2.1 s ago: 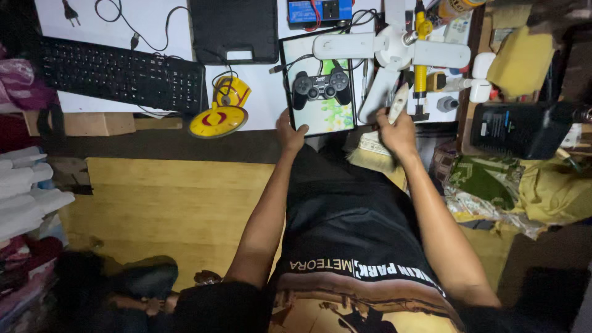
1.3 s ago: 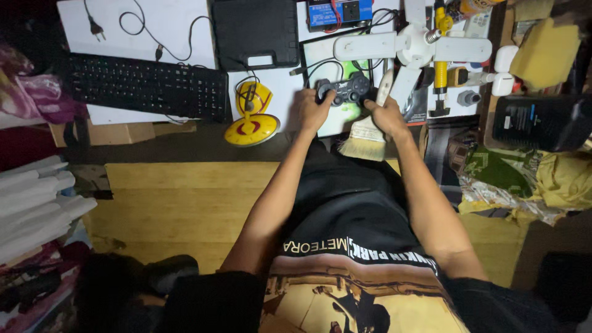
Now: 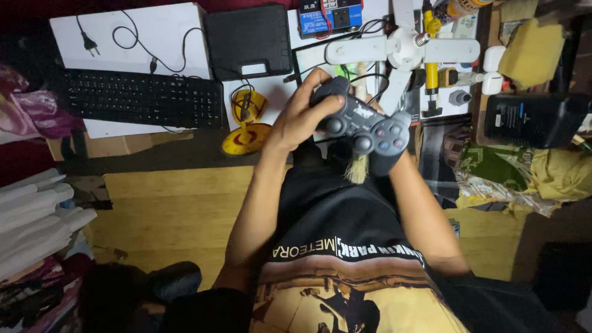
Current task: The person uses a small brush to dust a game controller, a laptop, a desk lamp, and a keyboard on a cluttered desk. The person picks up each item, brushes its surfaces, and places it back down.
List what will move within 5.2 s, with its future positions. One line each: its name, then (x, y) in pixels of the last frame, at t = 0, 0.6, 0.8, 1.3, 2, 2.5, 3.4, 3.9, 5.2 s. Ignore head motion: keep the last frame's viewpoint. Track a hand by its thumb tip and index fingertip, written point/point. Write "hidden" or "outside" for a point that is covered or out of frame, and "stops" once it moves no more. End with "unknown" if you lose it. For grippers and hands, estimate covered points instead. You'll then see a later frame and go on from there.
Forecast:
black wired game controller: (361, 120) (313, 44) (312, 41) (331, 70) (359, 114) (334, 48) (337, 95) (354, 122) (332, 58)
white-handled paintbrush: (362, 159) (383, 124) (387, 132) (400, 137) (409, 126) (378, 136) (395, 127) (386, 137) (410, 98)
left hand: (344, 99)/(342, 88) (283, 36)/(279, 34) (290, 39)/(278, 44) (335, 62)/(306, 54) (350, 94)/(351, 84) (307, 32)/(318, 40) (348, 85)/(322, 76) (352, 104)/(344, 102) (304, 68)/(324, 67)
right hand: (350, 114)/(342, 106) (379, 89)/(379, 87) (375, 100)/(374, 97) (374, 111)/(374, 108) (389, 88)/(390, 83) (361, 100)/(362, 93) (374, 96)/(377, 91) (367, 104)/(364, 99) (410, 63)/(409, 56)

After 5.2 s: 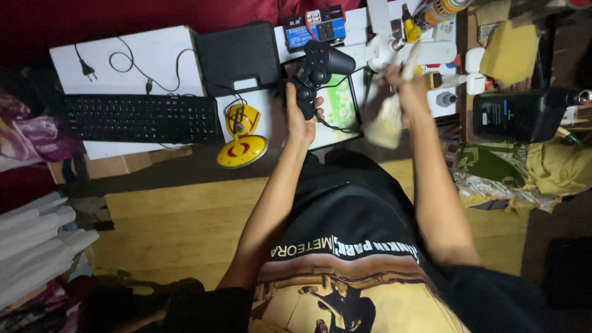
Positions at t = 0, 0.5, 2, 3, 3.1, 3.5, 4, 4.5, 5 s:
black wired game controller: (316, 74) (309, 78) (368, 116) (267, 44) (263, 43) (251, 49) (259, 58) (270, 56) (265, 47)
white-handled paintbrush: (392, 107) (392, 74) (408, 72) (405, 72) (405, 71) (409, 66) (408, 60) (408, 59) (383, 85)
white fan-blade LED bulb: (383, 52) (386, 44) (395, 43) (393, 44) (393, 44) (401, 37) (401, 30) (399, 29) (393, 32)
left hand: (287, 85)/(307, 83) (287, 85)/(298, 86) (360, 104)/(354, 105) (219, 43)/(248, 42) (211, 46)/(239, 41) (201, 55)/(236, 51) (211, 63)/(239, 62) (223, 67)/(238, 67) (219, 37)/(235, 44)
right hand: (388, 74)/(388, 68) (393, 40)/(405, 37) (410, 36)/(419, 36) (408, 38)/(417, 35) (409, 37)/(417, 36) (418, 31)/(426, 34) (420, 21)/(432, 23) (414, 21)/(427, 22) (381, 47)/(392, 39)

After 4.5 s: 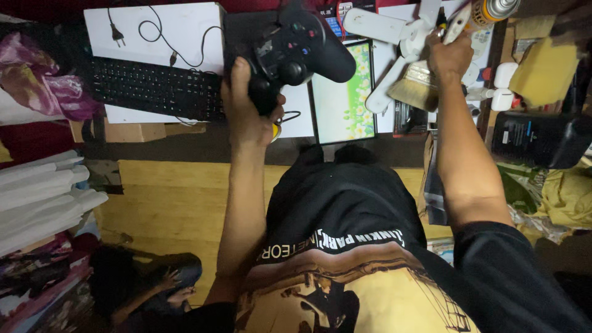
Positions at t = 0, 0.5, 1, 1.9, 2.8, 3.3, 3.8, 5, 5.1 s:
black wired game controller: (285, 56) (278, 47) (214, 38) (232, 28) (232, 28) (232, 34) (212, 56) stops
white-handled paintbrush: (424, 71) (395, 95) (310, 108) (316, 127) (313, 125) (319, 127) (352, 107) (292, 115) (293, 140)
white fan-blade LED bulb: (418, 40) (378, 53) stops
left hand: (237, 62)/(252, 63) (236, 31)/(251, 40) (187, 18)/(192, 12) (221, 14)/(219, 22) (214, 18)/(207, 27) (219, 28)/(211, 29) (219, 35)/(212, 29) (245, 130)/(238, 118) (243, 130)/(236, 118)
right hand: (434, 34)/(448, 36) (398, 57)/(410, 49) (305, 71)/(308, 63) (315, 96)/(318, 90) (311, 95)/(313, 88) (317, 95)/(319, 89) (366, 87)/(364, 96) (293, 126)/(284, 125) (302, 148)/(287, 145)

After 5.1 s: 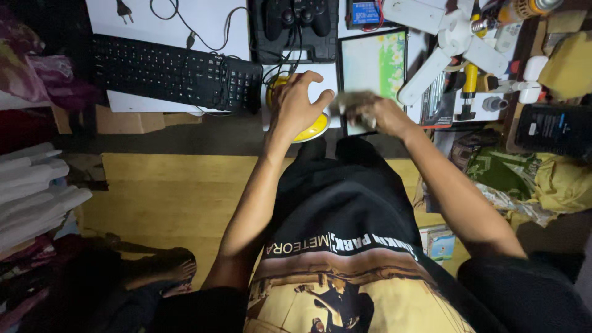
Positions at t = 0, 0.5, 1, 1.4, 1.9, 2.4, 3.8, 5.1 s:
white-handled paintbrush: (361, 109) (355, 100) (361, 136) (421, 114) (413, 113) (398, 112) (322, 133) (369, 128)
left hand: (329, 94)/(319, 82) (329, 97)/(320, 82) (347, 102)/(335, 89) (360, 128)/(350, 111) (341, 138)/(334, 106) (338, 136)/(331, 115) (294, 145)/(289, 136) (306, 144)/(301, 134)
right hand: (370, 118)/(353, 115) (360, 115)/(350, 103) (358, 145)/(361, 139) (425, 110)/(423, 113) (411, 105)/(413, 111) (396, 116)/(396, 116) (318, 138)/(320, 126) (358, 139)/(367, 126)

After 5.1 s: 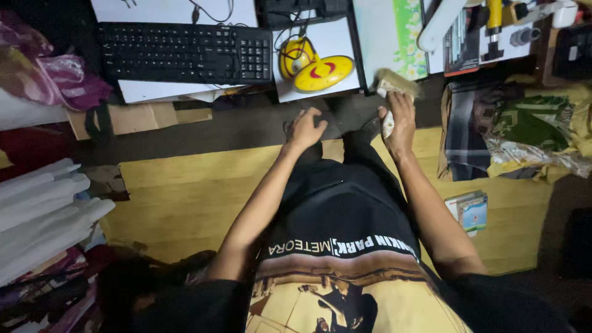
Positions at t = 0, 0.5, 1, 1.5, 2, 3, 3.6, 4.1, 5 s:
white-handled paintbrush: (390, 97) (389, 123) (414, 95) (411, 95) (410, 96) (405, 95) (402, 98) (401, 102) (445, 68)
black laptop with floral lid: (390, 39) (390, 39) (368, 17) (371, 16) (373, 17) (379, 15) (390, 2) outside outside
left hand: (324, 123)/(318, 114) (353, 110)/(340, 83) (348, 77)/(335, 67) (342, 81)/(332, 70) (343, 80)/(332, 71) (349, 79)/(332, 68) (374, 63)/(358, 52) (380, 56)/(364, 43) (409, 88)/(398, 54)
right hand: (379, 111)/(387, 96) (389, 119)/(387, 113) (399, 78)/(404, 70) (398, 76)/(405, 70) (396, 79)/(404, 69) (391, 82)/(399, 74) (392, 79)/(395, 79) (390, 78)/(392, 70) (443, 27)/(434, 26)

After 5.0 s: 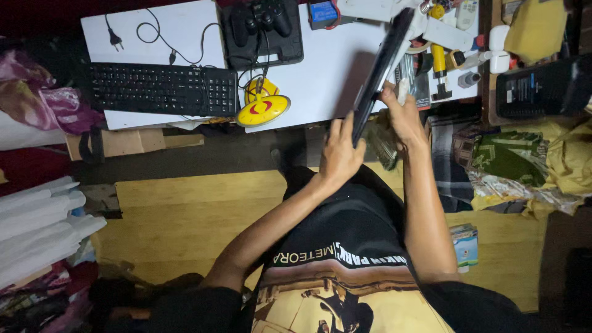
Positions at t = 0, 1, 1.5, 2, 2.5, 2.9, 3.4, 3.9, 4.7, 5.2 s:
white-handled paintbrush: (392, 125) (469, 115) (459, 113) (511, 105) (443, 77) (443, 71) (440, 63) (398, 101) (371, 118) (367, 122)
black laptop with floral lid: (381, 76) (424, 81) (398, 96) (373, 89) (354, 103) (343, 110) (344, 113) (342, 106) (346, 88) (337, 77)
left hand: (360, 142)/(349, 113) (378, 86)/(344, 39) (366, 89)/(372, 77) (354, 95)/(352, 81) (345, 112)/(340, 87) (348, 125)/(344, 103) (346, 126)/(341, 105) (339, 111)/(332, 94) (325, 89)/(326, 82) (320, 85)/(319, 77)
right hand: (386, 92)/(383, 88) (453, 119)/(440, 91) (438, 125)/(429, 90) (588, 114)/(540, 97) (454, 86)/(468, 79) (476, 66)/(481, 63) (469, 50)/(474, 45) (412, 110)/(422, 108) (378, 142)/(387, 137) (384, 126)/(391, 120)

